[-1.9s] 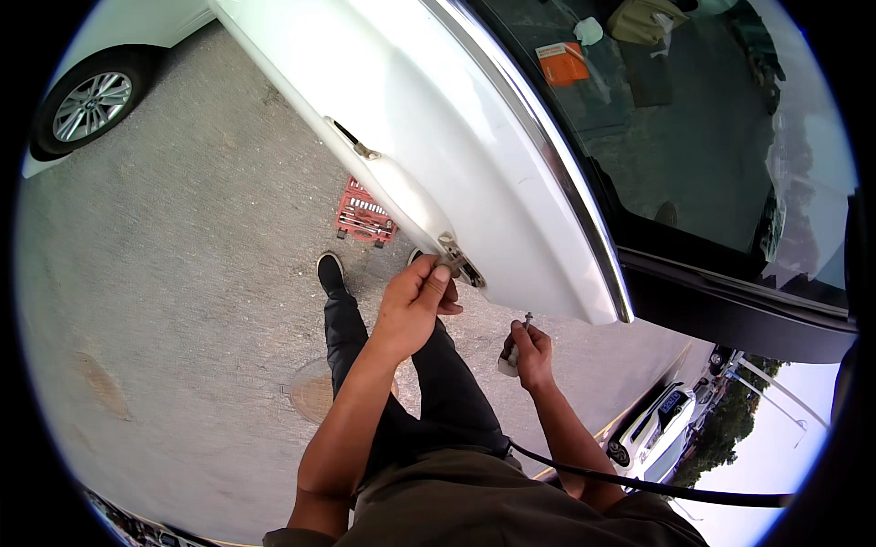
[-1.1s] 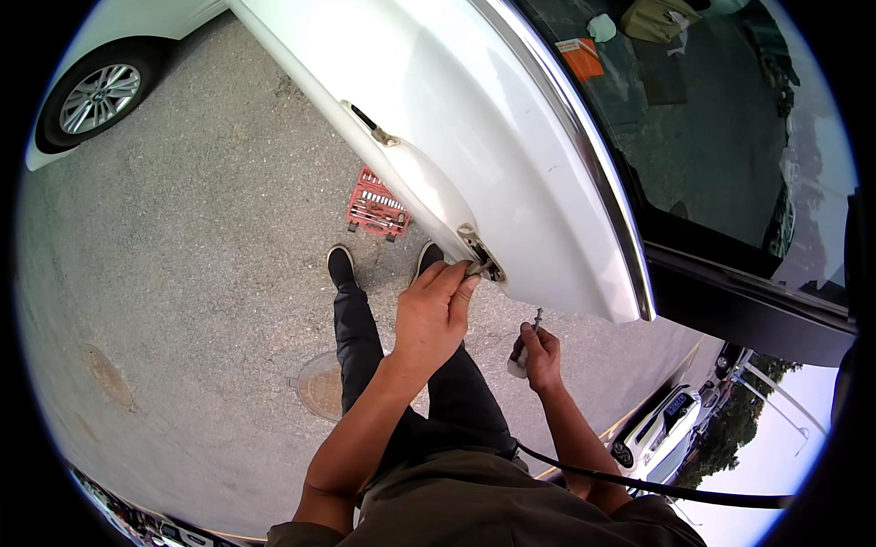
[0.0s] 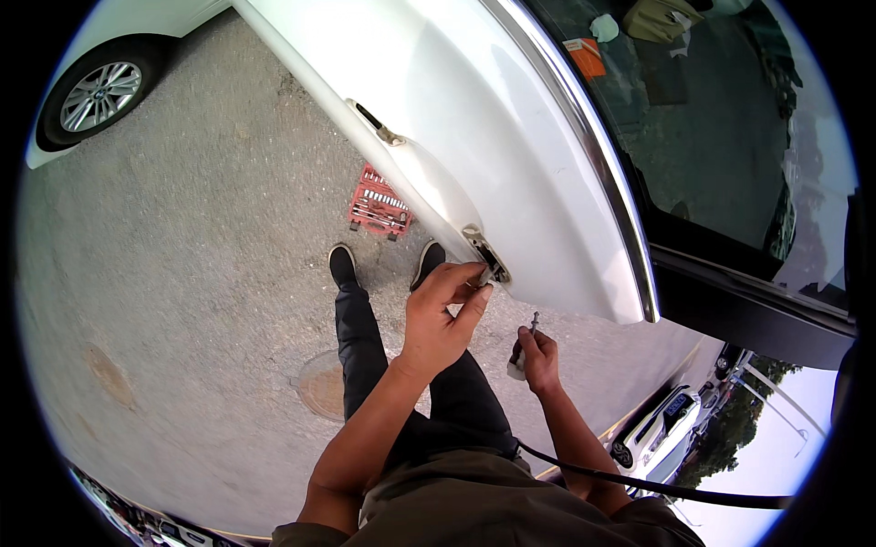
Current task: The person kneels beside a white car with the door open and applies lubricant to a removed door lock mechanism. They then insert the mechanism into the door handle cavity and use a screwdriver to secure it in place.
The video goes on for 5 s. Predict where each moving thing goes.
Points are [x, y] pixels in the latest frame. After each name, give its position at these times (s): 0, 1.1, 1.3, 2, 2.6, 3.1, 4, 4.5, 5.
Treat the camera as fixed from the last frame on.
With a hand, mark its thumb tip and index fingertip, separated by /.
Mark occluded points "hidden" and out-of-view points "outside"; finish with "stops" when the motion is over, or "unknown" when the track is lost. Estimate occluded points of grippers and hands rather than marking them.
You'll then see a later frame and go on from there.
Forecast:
metal door lock cylinder with white cap and rod: [520, 353] [472, 421] [427, 433] [344, 328] [409, 74] [596, 73] [606, 114] [609, 108] [607, 102]
left hand: [487, 291]/[480, 264] [453, 239]/[465, 233] [436, 228]/[443, 222] [355, 350]/[366, 303] [438, 124]/[479, 90] [579, 114]/[629, 91] [582, 137]/[588, 100] [586, 127]/[586, 88] [587, 125]/[605, 88]
right hand: [522, 328]/[517, 349] [499, 403]/[472, 412] [457, 419]/[431, 422] [381, 332]/[363, 308] [445, 258]/[479, 250] [493, 265]/[507, 251] [503, 255]/[515, 241] [507, 259]/[513, 241] [502, 259]/[508, 244]

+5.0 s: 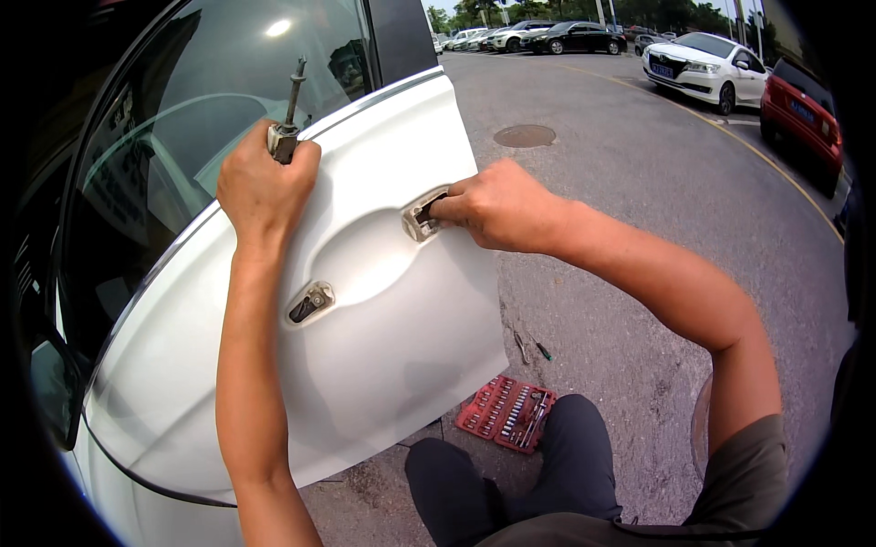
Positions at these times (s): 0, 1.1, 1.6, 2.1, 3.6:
right hand: [463, 214]/[446, 212] [452, 230]/[435, 213] [439, 199]/[448, 203] [477, 196]/[491, 159] [464, 206]/[440, 200]

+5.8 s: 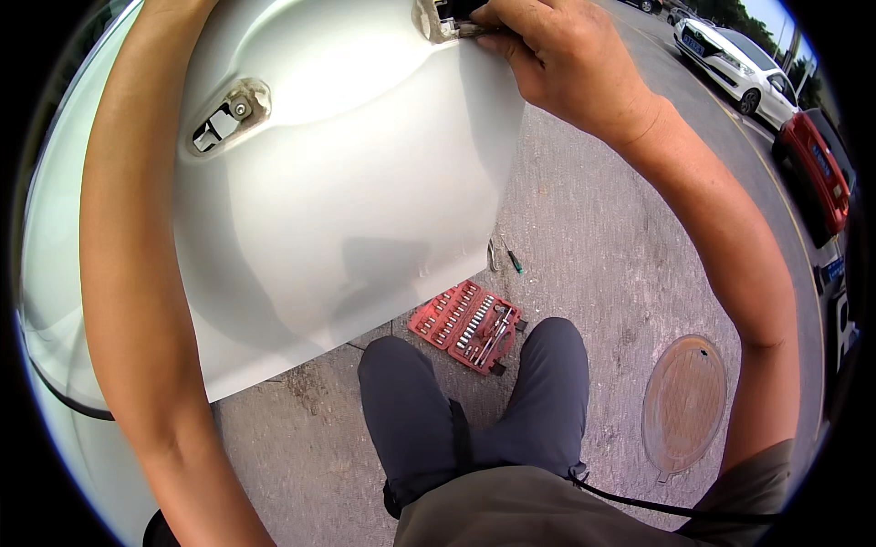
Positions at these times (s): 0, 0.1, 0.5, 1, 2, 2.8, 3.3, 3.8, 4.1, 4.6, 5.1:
metal door lock cylinder with white cap and rod: hidden hidden hidden hidden outside outside outside [418, 250] [477, 258] [491, 246] [470, 294]
right hand: [479, 46]/[476, 33] [488, 40]/[482, 24] [513, 50]/[483, 28] [512, 49]/[492, 29] [499, 49]/[484, 41] [476, 74]/[477, 72] [478, 73]/[474, 72] [504, 72]/[495, 72] [511, 91]/[504, 73] [513, 95]/[504, 66] [519, 106]/[509, 57]

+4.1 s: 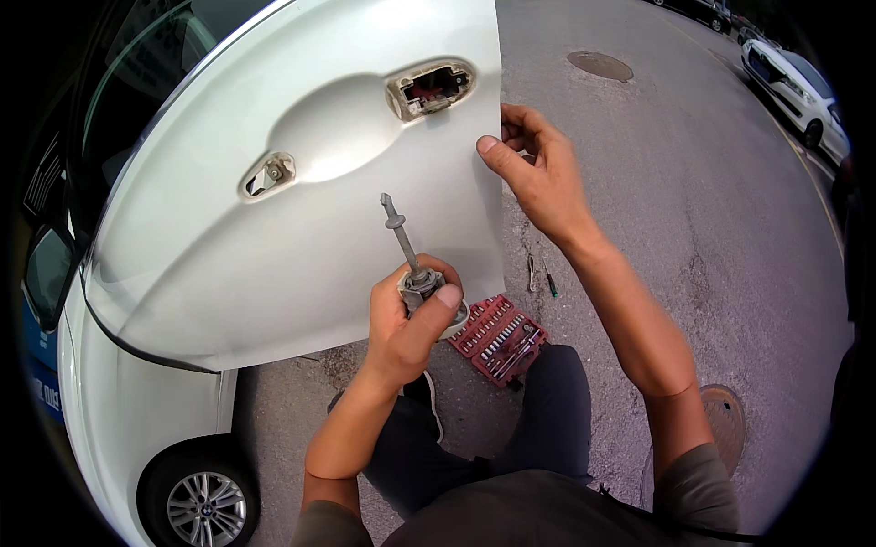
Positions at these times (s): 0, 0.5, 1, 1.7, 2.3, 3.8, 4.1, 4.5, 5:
metal door lock cylinder with white cap and rod: [424, 289] [438, 280] [432, 314] [431, 406] [422, 396] [486, 330] [491, 351] stops
long steel-shaft screwdriver: hidden hidden hidden hidden hidden hidden hidden [681, 185] [663, 188]
left hand: [447, 290]/[450, 284] [450, 280]/[458, 283] [450, 317]/[452, 315] [444, 418]/[444, 404] [437, 415]/[433, 403] [498, 345]/[499, 324] [497, 363]/[499, 343] [495, 363]/[497, 342] [500, 365]/[505, 342]
right hand: [484, 141]/[492, 117] [487, 144]/[494, 110] [474, 161]/[490, 104] [567, 269]/[568, 270] [421, 330]/[417, 318] unknown

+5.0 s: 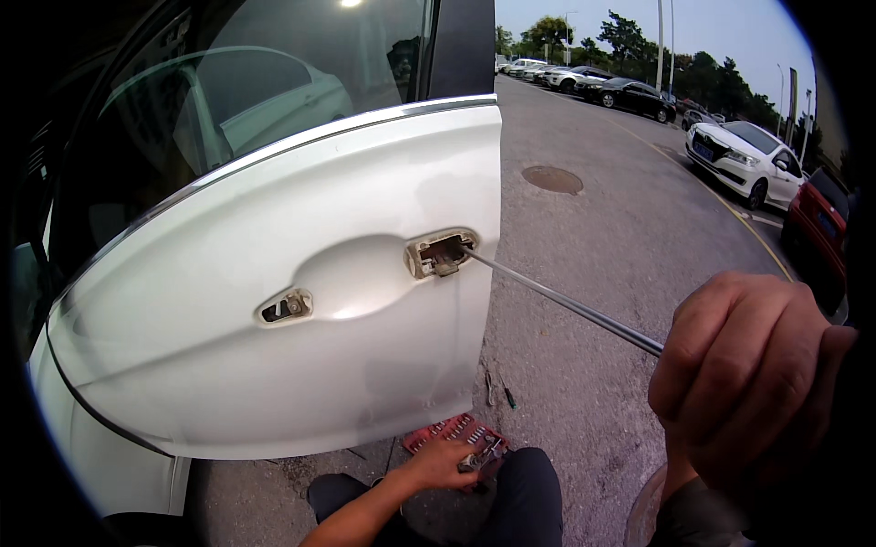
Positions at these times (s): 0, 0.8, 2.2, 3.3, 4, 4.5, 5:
metal door lock cylinder with white cap and rod: [471, 462] [478, 455] [481, 455] [483, 455] [473, 442] [464, 439] [438, 423]
long steel-shaft screwdriver: [619, 330] [604, 291] [530, 140] [657, 194] [630, 325] [404, 209] [561, 238]
left hand: [476, 472]/[478, 453] [486, 465]/[483, 448] [484, 466]/[483, 450] [484, 465]/[483, 447] [480, 455]/[476, 437] [483, 449]/[477, 429] [448, 453]/[442, 419]
right hand: [748, 365]/[775, 320] [797, 348]/[797, 290] [697, 64]/[644, 57] unknown

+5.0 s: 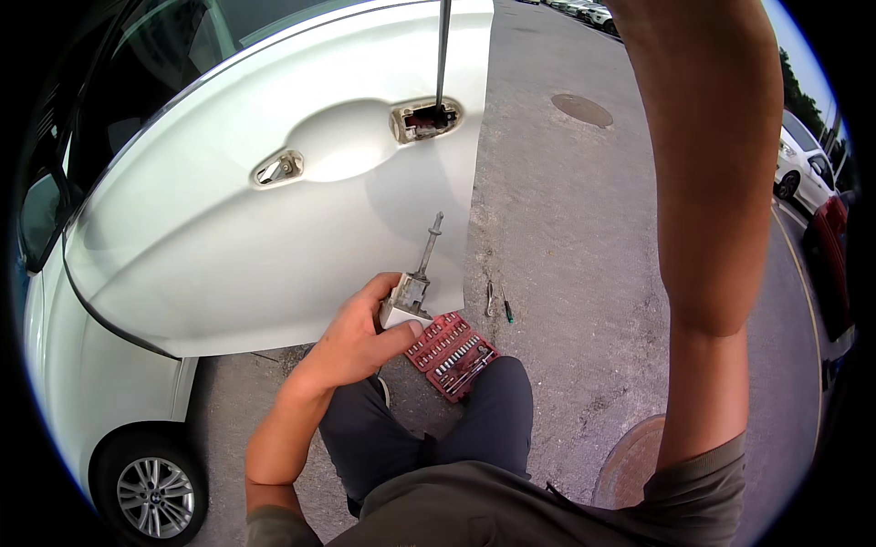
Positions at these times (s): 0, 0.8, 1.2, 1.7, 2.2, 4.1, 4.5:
metal door lock cylinder with white cap and rod: [411, 295] [407, 174] [407, 146] [397, 157] [376, 229] [373, 148] [395, 131]
long steel-shaft screwdriver: [445, 27] outside outside outside outside [420, 28] [451, 21]
left hand: [415, 327]/[416, 293] [419, 179]/[420, 134] [417, 149]/[402, 140] [440, 157]/[399, 162] [348, 228]/[398, 228] [386, 138]/[384, 133] [401, 128]/[378, 120]

